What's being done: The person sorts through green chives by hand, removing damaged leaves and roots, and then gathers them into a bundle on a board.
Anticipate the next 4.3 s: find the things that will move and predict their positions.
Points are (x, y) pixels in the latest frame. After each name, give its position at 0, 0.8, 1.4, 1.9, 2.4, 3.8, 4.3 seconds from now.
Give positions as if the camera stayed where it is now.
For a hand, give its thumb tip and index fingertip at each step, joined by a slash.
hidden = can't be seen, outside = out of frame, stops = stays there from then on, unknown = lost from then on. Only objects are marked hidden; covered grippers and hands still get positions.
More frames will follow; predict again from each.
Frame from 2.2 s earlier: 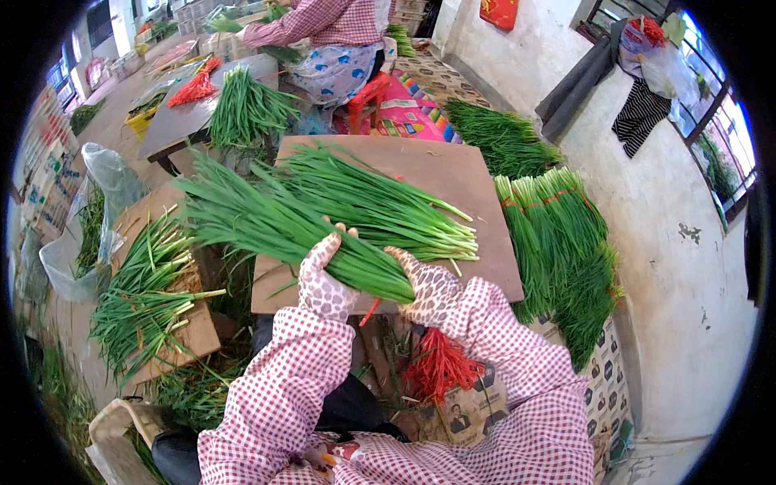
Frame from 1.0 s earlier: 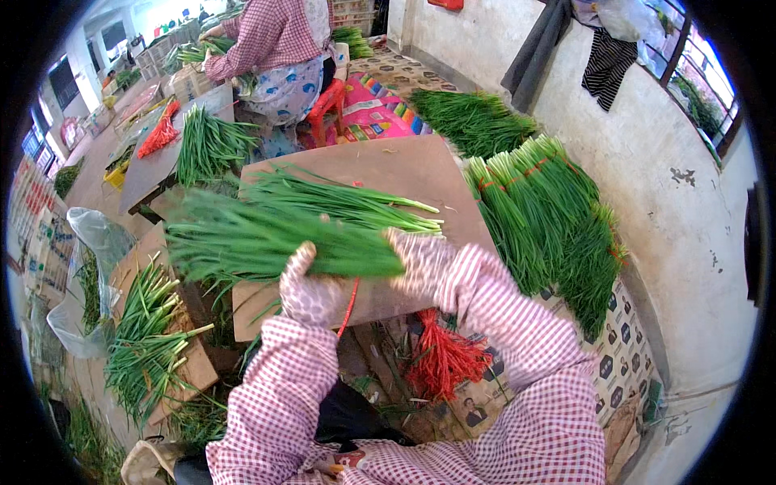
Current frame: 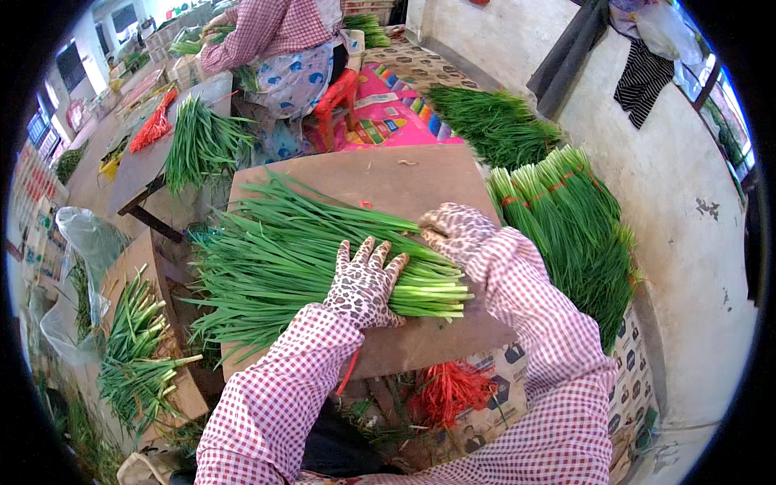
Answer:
large bundle of trimmed green chives: (327, 276) (320, 271) (314, 273) (307, 261) (329, 249) (266, 324) (266, 324)
small bunch of green chives: hidden hidden hidden hidden hidden (142, 454) outside
left hand: (399, 317)/(402, 254) (405, 316)/(406, 254) (409, 307)/(402, 254) (379, 320)/(388, 249) (220, 370)/(205, 356) (174, 468)/(172, 453) outside/(192, 475)
right hand: (427, 233)/(429, 227) (474, 135)/(481, 130) (424, 322)/(402, 244) (423, 313)/(404, 237) (419, 297)/(414, 228) (155, 411)/(153, 398) (205, 479)/(205, 474)

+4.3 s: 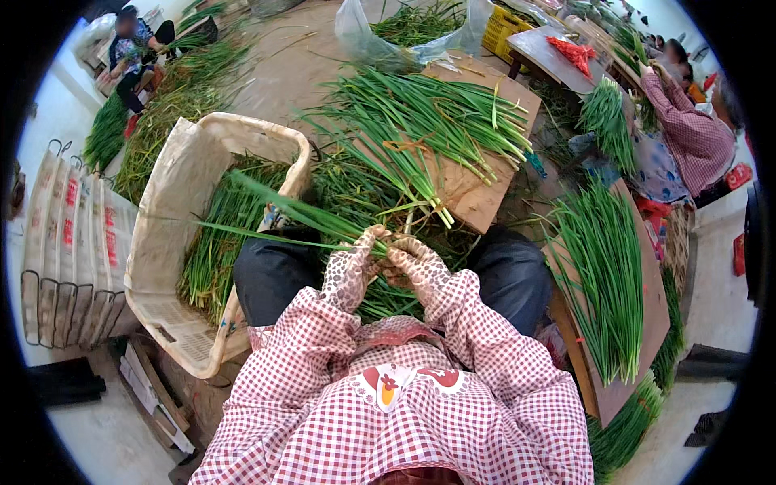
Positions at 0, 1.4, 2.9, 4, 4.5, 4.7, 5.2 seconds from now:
small bunch of green chives: (318, 221) (332, 229) (369, 227) (329, 174) (337, 130) (349, 134) (391, 149)
left hand: (370, 236)/(382, 232) (358, 243)/(363, 245) (359, 216)/(358, 203) (358, 178)/(363, 183) (382, 147)/(383, 147) (386, 161)/(386, 173) (414, 168)/(416, 172)
right hand: (392, 252)/(388, 247) (384, 252)/(385, 244) (449, 300)/(439, 308) (446, 231)/(459, 208) (497, 199)/(492, 205) (495, 214)/(486, 215) (454, 245)/(437, 251)

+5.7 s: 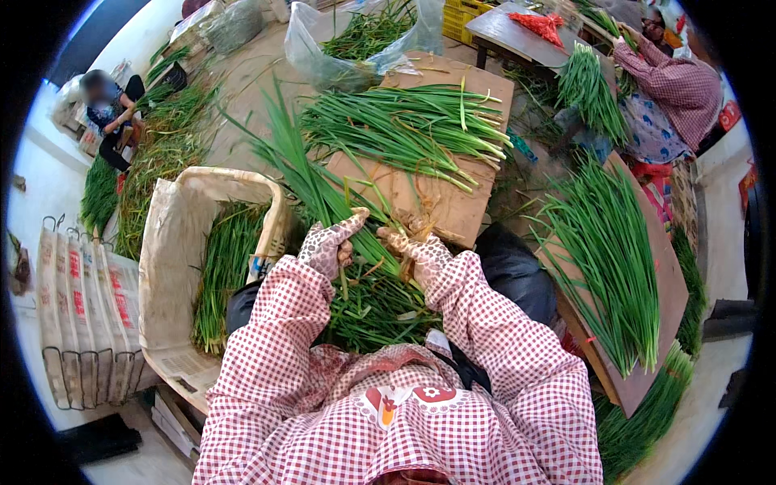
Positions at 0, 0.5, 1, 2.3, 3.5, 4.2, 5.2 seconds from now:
small bunch of green chives: (321, 194) (311, 229) (276, 203) (301, 256) (269, 242) (238, 246) (316, 254)
left hand: (358, 221)/(365, 215) (339, 233)/(344, 233) (308, 224)/(312, 230) (343, 270)/(347, 272) (309, 258)/(305, 260) (268, 238)/(272, 239) (353, 280)/(355, 283)
right hand: (380, 240)/(383, 223) (393, 232)/(395, 221) (383, 238)/(379, 228) (357, 320)/(363, 304) (409, 289)/(416, 272) (391, 289)/(395, 282) (361, 292)/(361, 289)

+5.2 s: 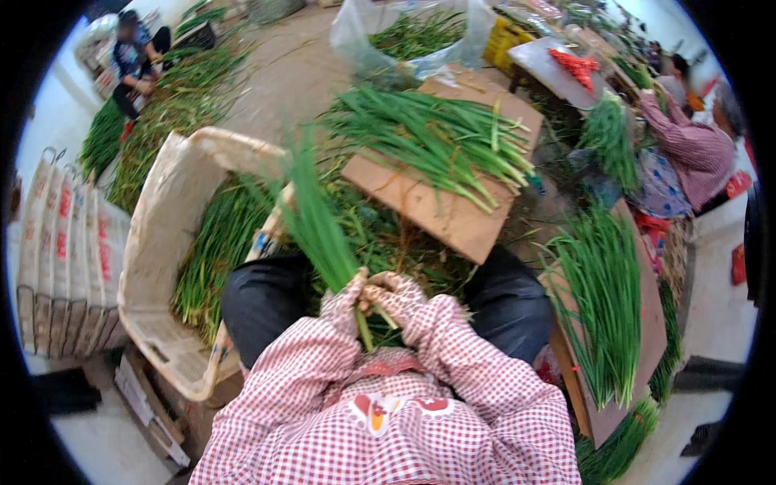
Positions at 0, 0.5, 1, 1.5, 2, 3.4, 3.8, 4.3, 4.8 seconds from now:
small bunch of green chives: (327, 242) (259, 214) (269, 223) (381, 182) (252, 225) (350, 233) (361, 231) (220, 211) (300, 227)
left hand: (361, 275)/(361, 278) (296, 231)/(293, 239) (311, 224)/(313, 225) (425, 200)/(423, 201) (309, 233)/(309, 224) (391, 265)/(390, 263) (390, 273)/(391, 277) (257, 201)/(267, 211) (316, 237)/(323, 224)
right hand: (368, 289)/(366, 285) (386, 291)/(393, 290) (460, 174)/(473, 175) (491, 179)/(503, 179) (566, 109)/(574, 105) (425, 295)/(419, 291) (399, 311)/(406, 292) (403, 320)/(413, 303) (498, 194)/(511, 190)

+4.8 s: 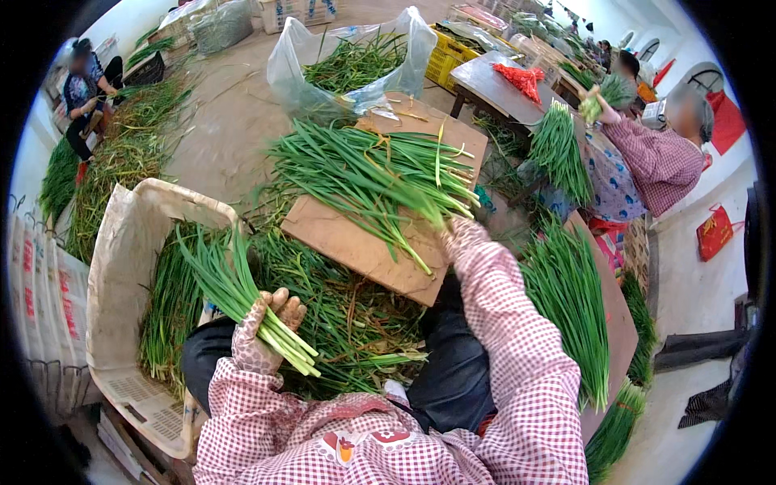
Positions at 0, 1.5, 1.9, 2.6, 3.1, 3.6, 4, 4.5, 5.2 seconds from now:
small bunch of green chives: (240, 297) (296, 273) (232, 289) (209, 285) (279, 295) (266, 310) (307, 323) (203, 298) (224, 277)
left hand: (257, 306)/(262, 290) (338, 314)/(337, 314) (264, 294)/(261, 303) (250, 318)/(254, 306) (297, 340)/(306, 333) (286, 361)/(295, 354) (318, 397)/(329, 386) (238, 335)/(249, 325) (258, 297)/(266, 288)
right hand: (439, 229)/(452, 221) (345, 334)/(348, 323) (344, 328)/(341, 325) (334, 350)/(339, 335) (313, 336)/(313, 280) (358, 331)/(358, 298) (327, 322)/(322, 311) (338, 344)/(345, 328) (377, 355)/(386, 340)

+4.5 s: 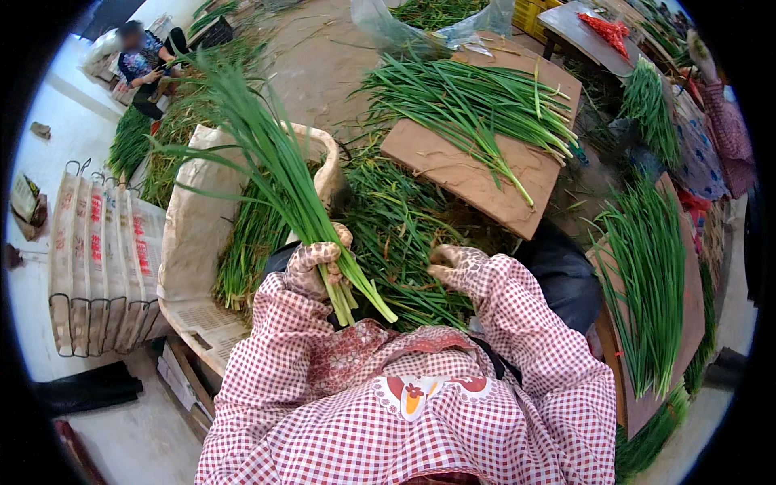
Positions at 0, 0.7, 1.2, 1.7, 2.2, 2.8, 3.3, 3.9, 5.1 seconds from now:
small bunch of green chives: (297, 206) (321, 190) (357, 224) (308, 211) (290, 214) (366, 222) (396, 222) (311, 197) (299, 164)
left hand: (330, 246)/(343, 238) (356, 211)/(365, 204) (395, 238)/(390, 229) (338, 221)/(341, 224) (344, 228)/(347, 215) (415, 241)/(417, 230) (428, 254)/(432, 252) (351, 204)/(361, 194) (362, 173)/(354, 155)
right hand: (432, 272)/(439, 258) (471, 288)/(480, 275) (452, 247)/(459, 238) (538, 165)/(543, 168) (587, 104)/(586, 94) (533, 199)/(541, 190) (460, 276)/(463, 266) (443, 270)/(449, 255) unknown

